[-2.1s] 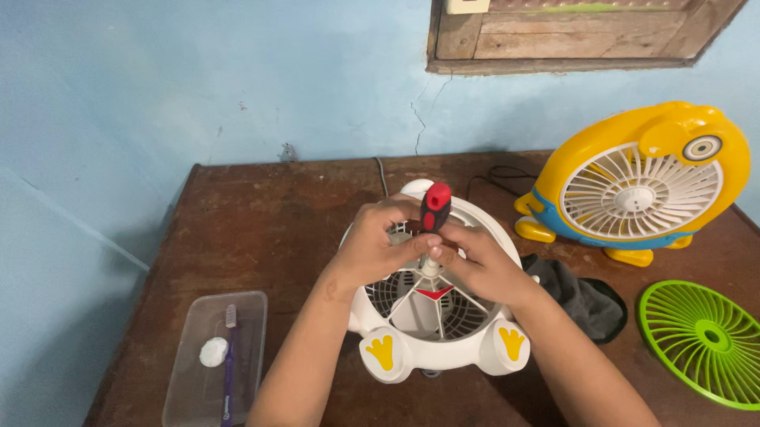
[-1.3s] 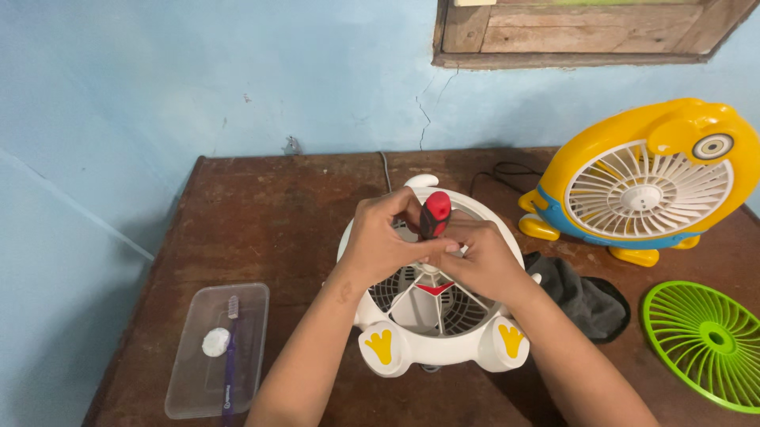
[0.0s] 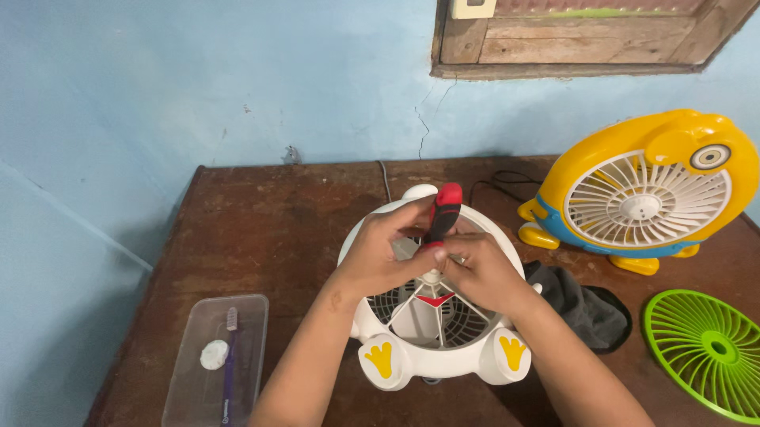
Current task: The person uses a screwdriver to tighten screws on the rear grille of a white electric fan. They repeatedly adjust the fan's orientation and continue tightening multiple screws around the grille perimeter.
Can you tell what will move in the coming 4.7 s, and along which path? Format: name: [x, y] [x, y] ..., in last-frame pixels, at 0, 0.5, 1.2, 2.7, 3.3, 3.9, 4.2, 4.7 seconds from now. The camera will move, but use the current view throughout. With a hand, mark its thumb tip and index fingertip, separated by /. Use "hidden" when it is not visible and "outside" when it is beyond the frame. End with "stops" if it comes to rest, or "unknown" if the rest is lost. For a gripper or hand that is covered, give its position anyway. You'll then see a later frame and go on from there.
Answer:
white duck-shaped electric fan: [431, 287] [431, 287] [431, 287] [431, 287] [431, 287] [436, 293] [433, 292] [418, 267]
red and black screwdriver: [441, 225] [442, 236] [427, 232] [437, 235] [437, 228] [494, 200] [495, 188] [452, 202]
small white plastic fan cap: [431, 276] [431, 276] [431, 276] [431, 276] [431, 276] [436, 279] [435, 275] [372, 274]
left hand: [441, 258]/[442, 206] [450, 263]/[446, 203] [446, 252]/[429, 219] [441, 257]/[438, 204] [442, 253]/[439, 212] [435, 277]/[441, 254] [443, 284]/[452, 270] [382, 287]/[377, 267]
right hand: [433, 259]/[428, 254] [435, 261]/[440, 262] [429, 271]/[425, 261] [433, 264]/[435, 254] [432, 265]/[426, 252] [465, 230]/[454, 230] [473, 223]/[462, 225] [450, 246]/[436, 241]

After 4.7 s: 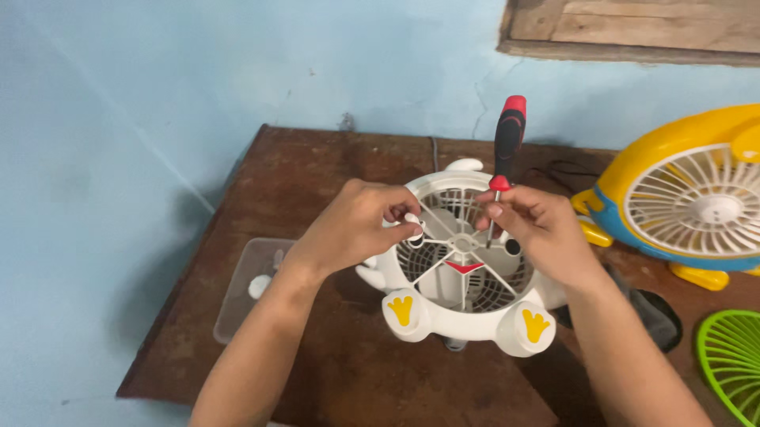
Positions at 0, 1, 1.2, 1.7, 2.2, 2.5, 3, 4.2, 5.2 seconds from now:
red and black screwdriver: [503, 166] [261, 203] [252, 202] [246, 203] [246, 221] [247, 219] [262, 214] [261, 219] [316, 205]
small white plastic fan cap: [411, 221] [262, 253] [261, 252] [258, 250] [269, 253] [271, 251] [272, 249] [276, 246] hidden
left hand: [418, 231]/[416, 213] [250, 263]/[239, 263] [248, 260]/[243, 243] [248, 258]/[242, 236] [260, 259]/[254, 230] [259, 257]/[247, 230] [260, 254]/[250, 232] [267, 250]/[262, 238] [269, 213]/[258, 182]
right hand: [492, 210]/[480, 204] [276, 242]/[278, 236] [266, 239]/[268, 234] [264, 236]/[265, 231] [268, 238]/[270, 237] [272, 230]/[274, 231] [287, 225]/[286, 224] [294, 229]/[286, 226] [350, 216]/[347, 216]

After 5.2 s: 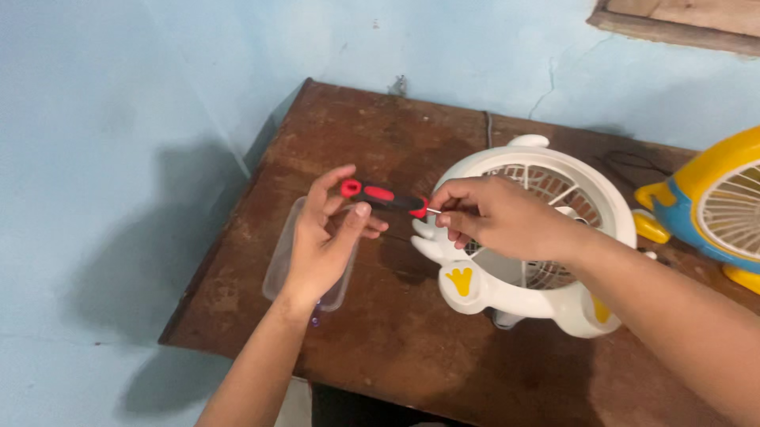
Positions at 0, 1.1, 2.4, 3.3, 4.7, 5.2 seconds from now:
white duck-shaped electric fan: [531, 235] [589, 247] [464, 222] [515, 244] [528, 237] [528, 237]
red and black screwdriver: [407, 205] [751, 285] [565, 241] [606, 273] [670, 282] [676, 279]
left hand: [363, 209]/[350, 173] [594, 347]/[647, 280] [430, 264]/[427, 234] [510, 339]/[526, 336] [702, 278]/[747, 261] [693, 266]/[743, 255]
right hand: [443, 222]/[437, 220] [733, 272]/[722, 267] [532, 248]/[540, 214] [576, 279]/[587, 255] [629, 287]/[634, 271] [635, 289]/[636, 270]

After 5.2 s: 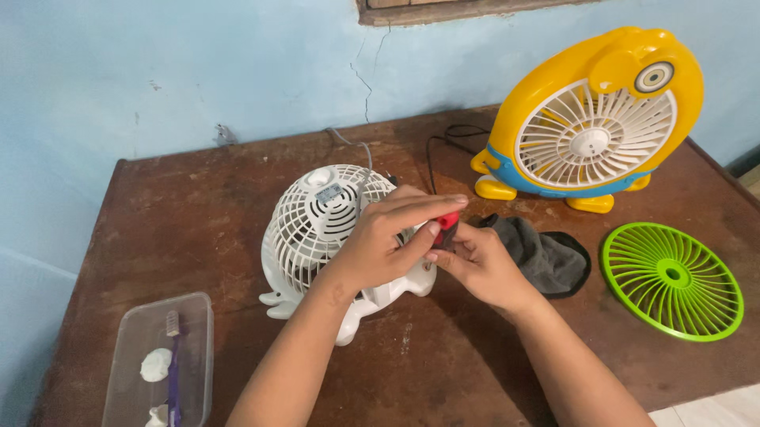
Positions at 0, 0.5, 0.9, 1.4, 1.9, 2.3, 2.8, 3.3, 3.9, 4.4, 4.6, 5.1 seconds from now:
left hand: [436, 226]/[457, 203] [437, 237]/[446, 218] [449, 248]/[448, 219] [449, 252]/[454, 219] [448, 246]/[454, 209] [440, 232]/[448, 214] [439, 236]/[439, 215] [439, 233]/[443, 216] [444, 248]/[448, 210] [445, 244]/[436, 212] [443, 235]/[455, 212] [442, 240]/[461, 207]
right hand: [431, 257]/[425, 240] [437, 258]/[434, 234] [425, 263]/[429, 232] [425, 258]/[429, 233] [422, 265]/[434, 226] [432, 258]/[422, 242] [431, 255]/[424, 234] [429, 261]/[422, 240] [426, 264]/[432, 228] [427, 257]/[432, 225] [437, 257]/[432, 225] [434, 256]/[446, 214]

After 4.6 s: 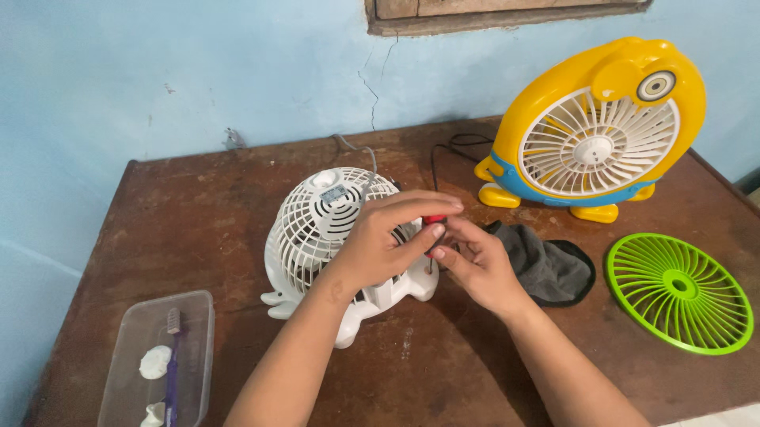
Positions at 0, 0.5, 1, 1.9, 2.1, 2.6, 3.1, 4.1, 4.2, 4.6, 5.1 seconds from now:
left hand: [441, 230]/[453, 207] [440, 235]/[458, 200] [449, 243]/[452, 202] [441, 237]/[438, 209] [432, 230]/[444, 215] [438, 230]/[453, 216] [444, 234]/[453, 206] [445, 246]/[452, 211] [440, 233]/[457, 210] [439, 240]/[461, 208] [422, 236]/[451, 208]
right hand: [437, 255]/[432, 223] [434, 254]/[445, 212] [428, 254]/[441, 221] [425, 269]/[440, 220] [428, 260]/[431, 217] [432, 257]/[437, 212] [431, 261]/[436, 214] [422, 262]/[436, 216] [427, 264]/[438, 210] [427, 263]/[437, 210] [435, 256]/[442, 209]

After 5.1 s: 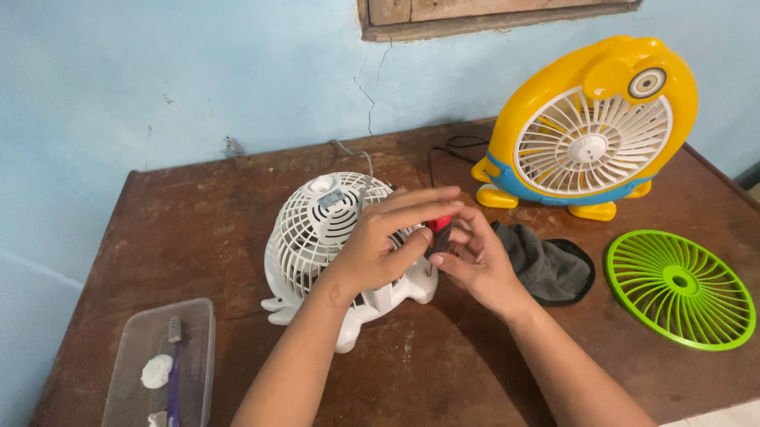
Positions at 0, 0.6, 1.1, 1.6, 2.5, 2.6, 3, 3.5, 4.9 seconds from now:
white duck-shaped electric fan: [340, 254] [340, 254] [340, 254] [340, 254] [340, 254] [340, 254] [340, 254] [340, 254] [356, 258]
red and black screwdriver: [437, 242] [436, 244] [437, 246] [438, 242] [441, 239] [439, 243] [437, 241] [440, 242] [481, 250]
left hand: [422, 239]/[450, 210] [435, 233]/[448, 212] [445, 244]/[443, 211] [446, 241]/[442, 219] [437, 233]/[451, 213] [444, 243]/[451, 218] [438, 238]/[455, 218] [443, 241]/[454, 214] [395, 284]/[406, 263]
right hand: [435, 259]/[442, 212] [434, 265]/[445, 217] [431, 275]/[443, 222] [429, 269]/[442, 219] [434, 260]/[440, 214] [424, 268]/[442, 219] [432, 263]/[442, 220] [438, 261]/[448, 224] [484, 259]/[495, 208]

